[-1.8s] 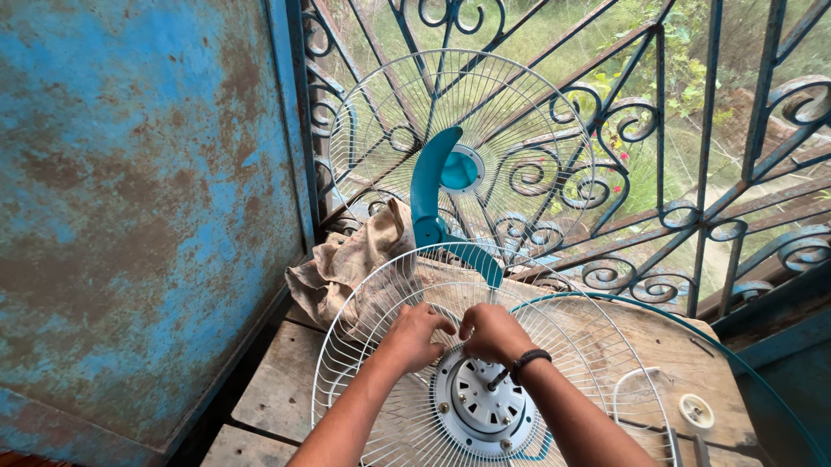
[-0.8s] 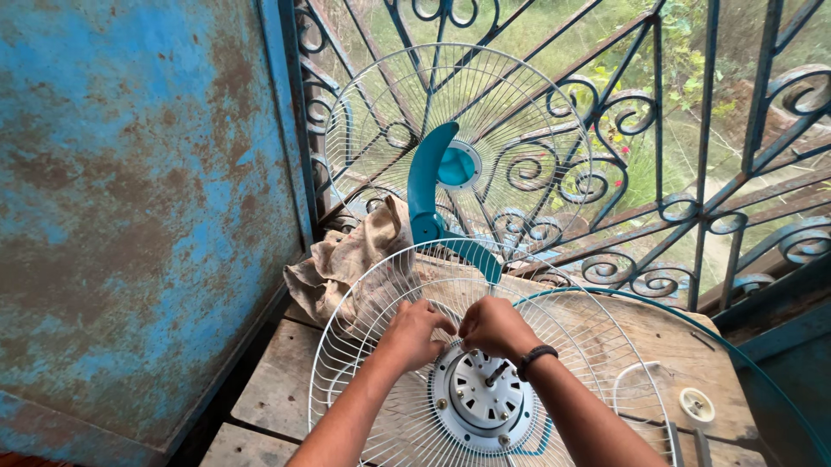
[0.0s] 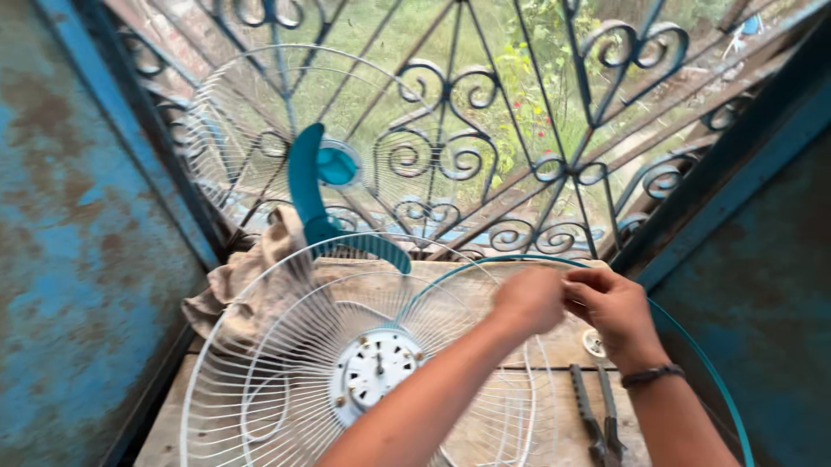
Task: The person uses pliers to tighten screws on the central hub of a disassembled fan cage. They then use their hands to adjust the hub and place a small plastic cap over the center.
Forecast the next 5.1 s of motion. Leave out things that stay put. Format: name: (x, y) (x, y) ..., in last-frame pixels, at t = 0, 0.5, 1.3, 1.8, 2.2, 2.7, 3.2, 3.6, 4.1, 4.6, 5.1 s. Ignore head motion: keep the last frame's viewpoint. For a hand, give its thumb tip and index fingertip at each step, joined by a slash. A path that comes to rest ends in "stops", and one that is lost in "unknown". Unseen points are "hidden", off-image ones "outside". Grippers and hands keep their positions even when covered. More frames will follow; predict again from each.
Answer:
small metal screw: hidden hidden hidden hidden (427, 360) (421, 358) (424, 358) (417, 351) stops
left hand: (550, 309)/(552, 301) (593, 352)/(593, 344) (585, 353)/(586, 346) (496, 317)/(499, 312) (402, 334)/(398, 332) (383, 327)/(397, 341) (390, 333)/(397, 340) (391, 340)/(397, 337) stops
right hand: (571, 284)/(567, 279) (610, 337)/(610, 332) (608, 339)/(606, 331) (517, 327)/(515, 316) (431, 366)/(427, 353) (424, 361)/(426, 359) (427, 364)/(425, 355) (432, 357)/(432, 347) (426, 362)/(422, 336) (431, 355)/(428, 340) (429, 363)/(429, 342)

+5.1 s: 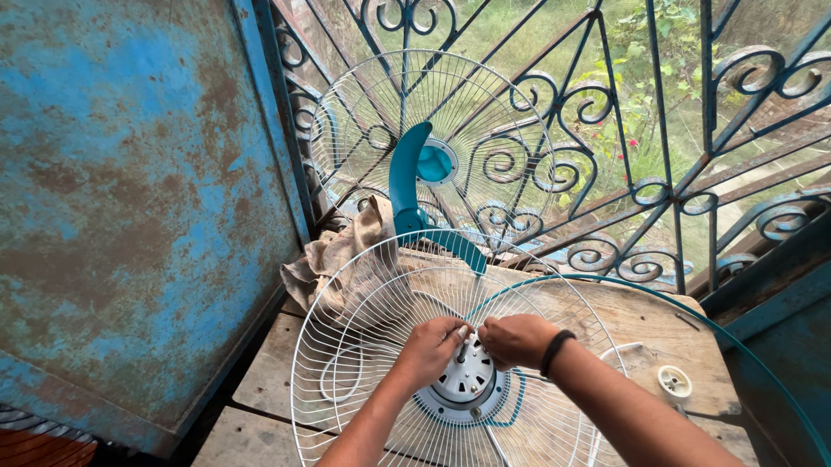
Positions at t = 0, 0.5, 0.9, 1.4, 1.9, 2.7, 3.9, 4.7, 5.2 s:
white wire rear fan guard: (461, 381) (461, 381) (455, 368) (461, 358) (459, 364) (469, 357) (469, 350) (473, 357) (469, 359)
small metal screw: (421, 369) (421, 369) (421, 369) (421, 369) (421, 369) (421, 369) (421, 369) (436, 362) (433, 363)
small metal screw: (475, 414) (475, 414) (475, 414) (475, 414) (475, 414) (475, 414) (486, 385) hidden hidden
left hand: (462, 332)/(467, 329) (345, 304)/(335, 277) (322, 325)/(325, 300) (316, 304)/(321, 282) (315, 310)/(319, 289) (310, 339)/(333, 301) (320, 335)/(339, 296) (327, 339)/(346, 306) (329, 330)/(308, 289)
right hand: (494, 359)/(497, 338) (577, 327)/(594, 306) (602, 356)/(585, 354) (630, 342)/(608, 335) (625, 349)/(603, 343) (634, 346)/(616, 340) (489, 385)/(485, 378) (448, 368)/(449, 364) (433, 365)/(433, 355)

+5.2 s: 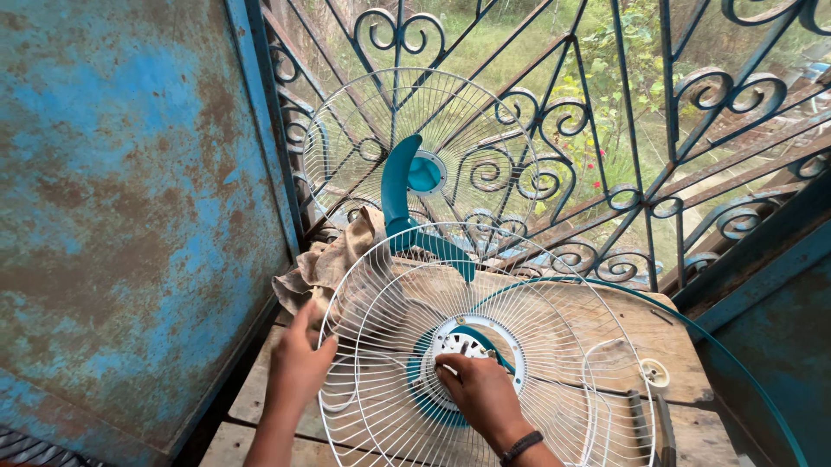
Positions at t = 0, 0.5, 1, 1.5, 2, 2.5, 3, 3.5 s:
left hand: (334, 339)/(311, 300) (391, 363)/(405, 323) (413, 395)/(415, 335) (407, 404)/(432, 346) (408, 403)/(433, 348) (485, 347)/(488, 332) (652, 371)/(647, 369) (642, 382)/(629, 378)
right hand: (438, 370)/(436, 361) (434, 372)/(438, 366) (498, 331)/(493, 329) (454, 329)/(464, 331) (463, 328)/(467, 335) (525, 320)/(514, 316) (661, 369)/(660, 352) (661, 383)/(652, 374)

